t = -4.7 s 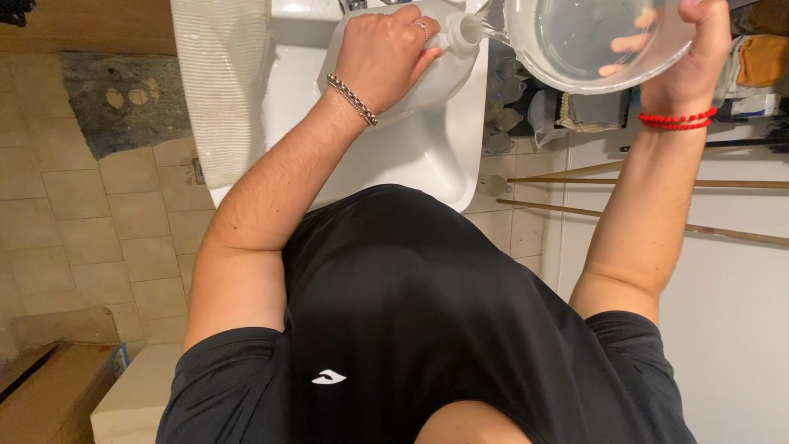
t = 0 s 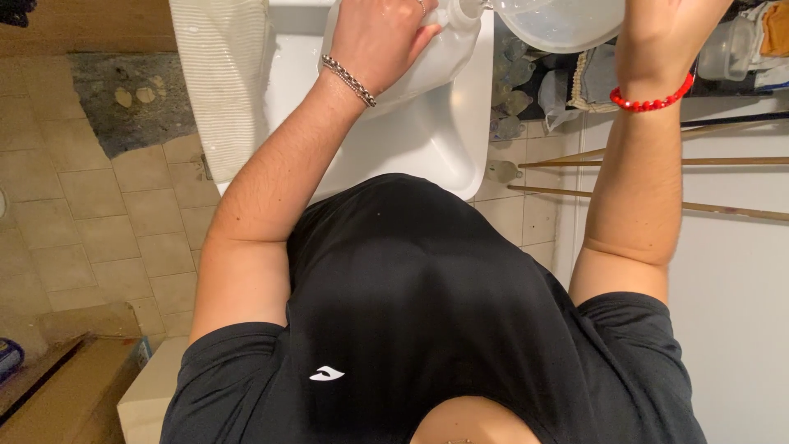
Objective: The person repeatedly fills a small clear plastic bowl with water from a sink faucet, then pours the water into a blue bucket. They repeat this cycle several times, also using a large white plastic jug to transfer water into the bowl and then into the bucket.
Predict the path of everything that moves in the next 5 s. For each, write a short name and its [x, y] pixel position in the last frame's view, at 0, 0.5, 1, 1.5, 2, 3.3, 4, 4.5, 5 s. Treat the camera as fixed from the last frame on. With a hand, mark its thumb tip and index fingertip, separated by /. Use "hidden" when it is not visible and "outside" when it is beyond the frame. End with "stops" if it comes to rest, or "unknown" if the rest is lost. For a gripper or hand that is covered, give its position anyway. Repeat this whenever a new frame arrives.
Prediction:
large white plastic jug: [425, 47] [378, 58] [324, 71] [259, 86] [271, 127] [330, 102] [331, 73] [318, 85] [320, 82]
clear plastic bowl: hidden hidden hidden [377, 126] [366, 14] [366, 14] hidden hidden hidden
blue bucket with black interior: hidden hidden [445, 61] [445, 61] [415, 41] [484, 65] [439, 75] [435, 77] [452, 78]

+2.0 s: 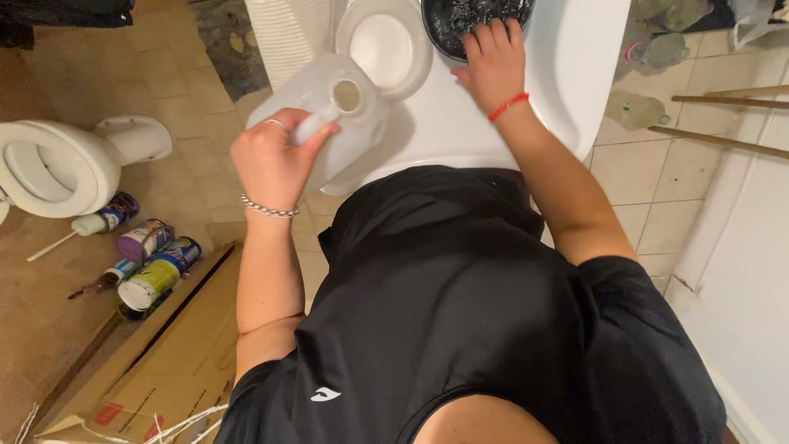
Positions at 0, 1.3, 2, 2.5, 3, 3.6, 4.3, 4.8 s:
large white plastic jug: [323, 121] [380, 93] [388, 46] [379, 54] [382, 50] [380, 51] [384, 50] [386, 50]
blue bucket with black interior: [476, 19] [545, 88] [467, 119] [484, 89] [507, 92] [527, 98] [554, 105] [585, 104]
left hand: [336, 127]/[306, 121] [393, 111]/[372, 105] [429, 57]/[394, 62] [407, 34]/[419, 46] stops
right hand: [452, 75]/[469, 42] [545, 137]/[590, 142] [526, 189]/[613, 158] [518, 162]/[600, 124] [524, 167]/[612, 128] [532, 180]/[622, 143] [540, 196]/[641, 160] [553, 206]/[670, 174]

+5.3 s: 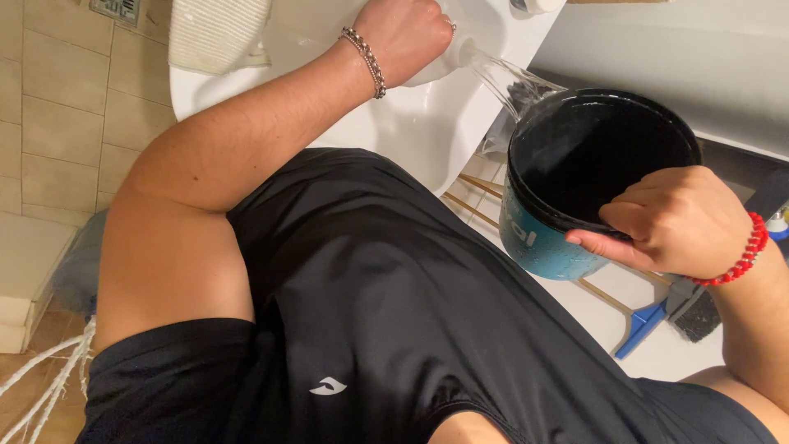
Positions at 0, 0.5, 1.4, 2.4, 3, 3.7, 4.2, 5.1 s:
large white plastic jug: [376, 31] [377, 31] [378, 31] [377, 36] [377, 37] [377, 39] [376, 40] [380, 46]
blue bucket with black interior: [597, 180] [612, 185] [620, 191] [626, 192] [626, 193] [623, 194] [621, 194] [609, 176]
right hand: [573, 242]/[651, 238] [584, 248]/[666, 245] [588, 249]/[675, 245] [587, 247]/[680, 240] [586, 239]/[678, 232] [584, 232]/[676, 221] [583, 227]/[676, 209] [564, 200]/[656, 171]

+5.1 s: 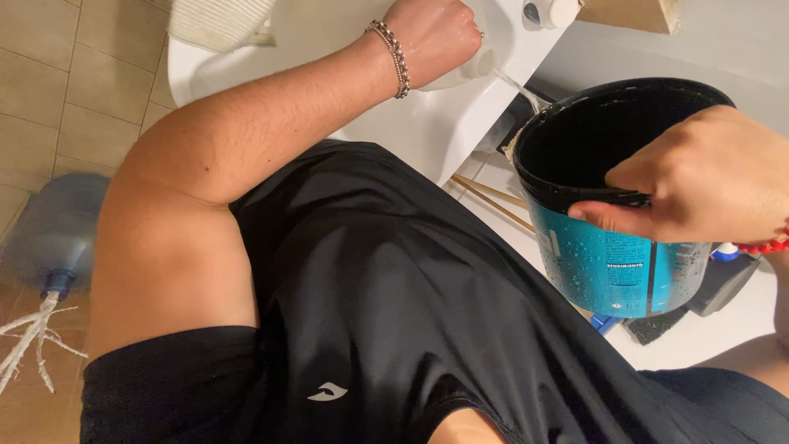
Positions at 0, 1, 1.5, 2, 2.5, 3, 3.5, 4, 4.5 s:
large white plastic jug: [401, 35] [390, 71] [351, 86] [350, 101] [321, 93] [273, 101] [446, 106] [510, 88] [511, 73]
clear plastic bowl: hidden [559, 77] [559, 77] [559, 77] outside [431, 24] [505, 170] [614, 232] [645, 197]
blue bucket with black interior: [623, 195] [460, 84] [435, 52] [438, 41] [435, 34] [435, 34] [435, 34] hidden hidden
left hand: [420, 33]/[434, 59] [408, 96]/[388, 80] [359, 107]/[338, 90] [355, 120]/[335, 108] [318, 124]/[294, 116] [262, 127]/[245, 121] [443, 132]/[435, 120] [520, 89]/[520, 57] [520, 77]/[501, 59]
right hand: [583, 215]/[674, 197] [419, 97]/[437, 116] [393, 77]/[407, 92] [387, 61]/[414, 65] outside/[339, 2] [311, 47]/[320, 23] [374, 159]/[375, 138] [509, 209]/[520, 175] [599, 209]/[618, 158]

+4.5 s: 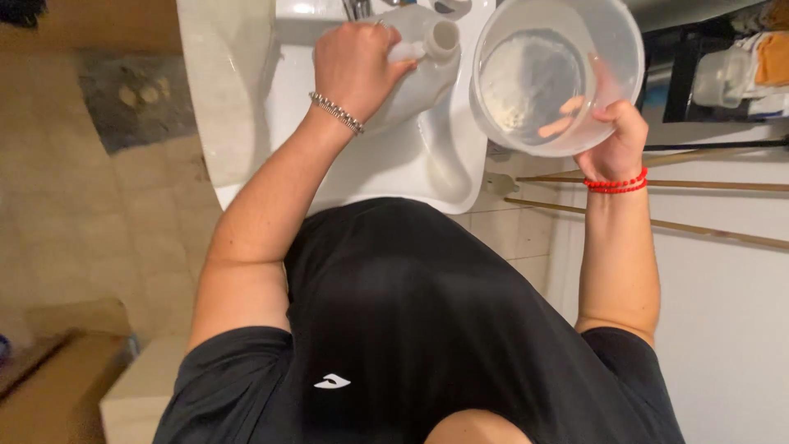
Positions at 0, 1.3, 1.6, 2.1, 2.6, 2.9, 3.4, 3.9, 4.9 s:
clear plastic bowl: [556, 74] [591, 28] [602, 21] [633, 14] [648, 7] [651, 6] [656, 4] [644, 4] [605, 8]
left hand: [416, 65]/[378, 66] [427, 60]/[395, 60] [428, 59]/[397, 58] [429, 58]/[395, 63] stops
right hand: [598, 116]/[587, 54] [656, 54]/outside [668, 40]/outside [699, 21]/outside [718, 3]/outside outside outside outside outside

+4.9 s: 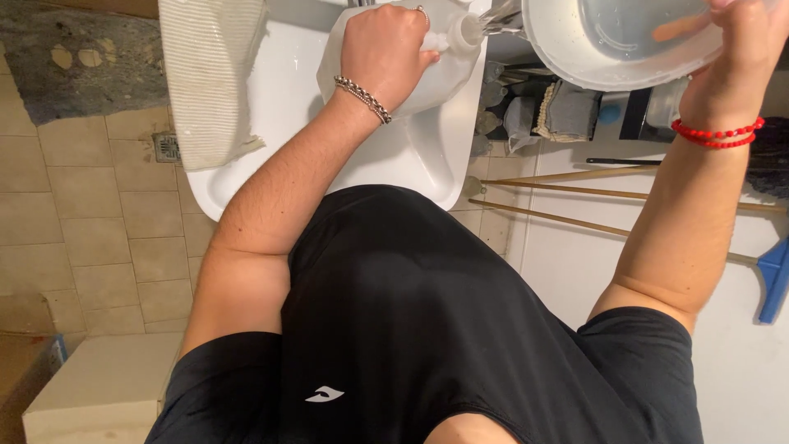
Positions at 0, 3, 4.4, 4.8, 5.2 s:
large white plastic jug: [411, 59] hidden [286, 100] [320, 68] [317, 74]
clear plastic bowl: [629, 27] [522, 136] [352, 49] hidden hidden
blue bucket with black interior: hidden hidden [379, 91] [419, 133] [468, 117]
right hand: outside [527, 158]/[531, 151] [367, 135]/[387, 136] [407, 169]/[432, 160] [448, 156]/[499, 156]

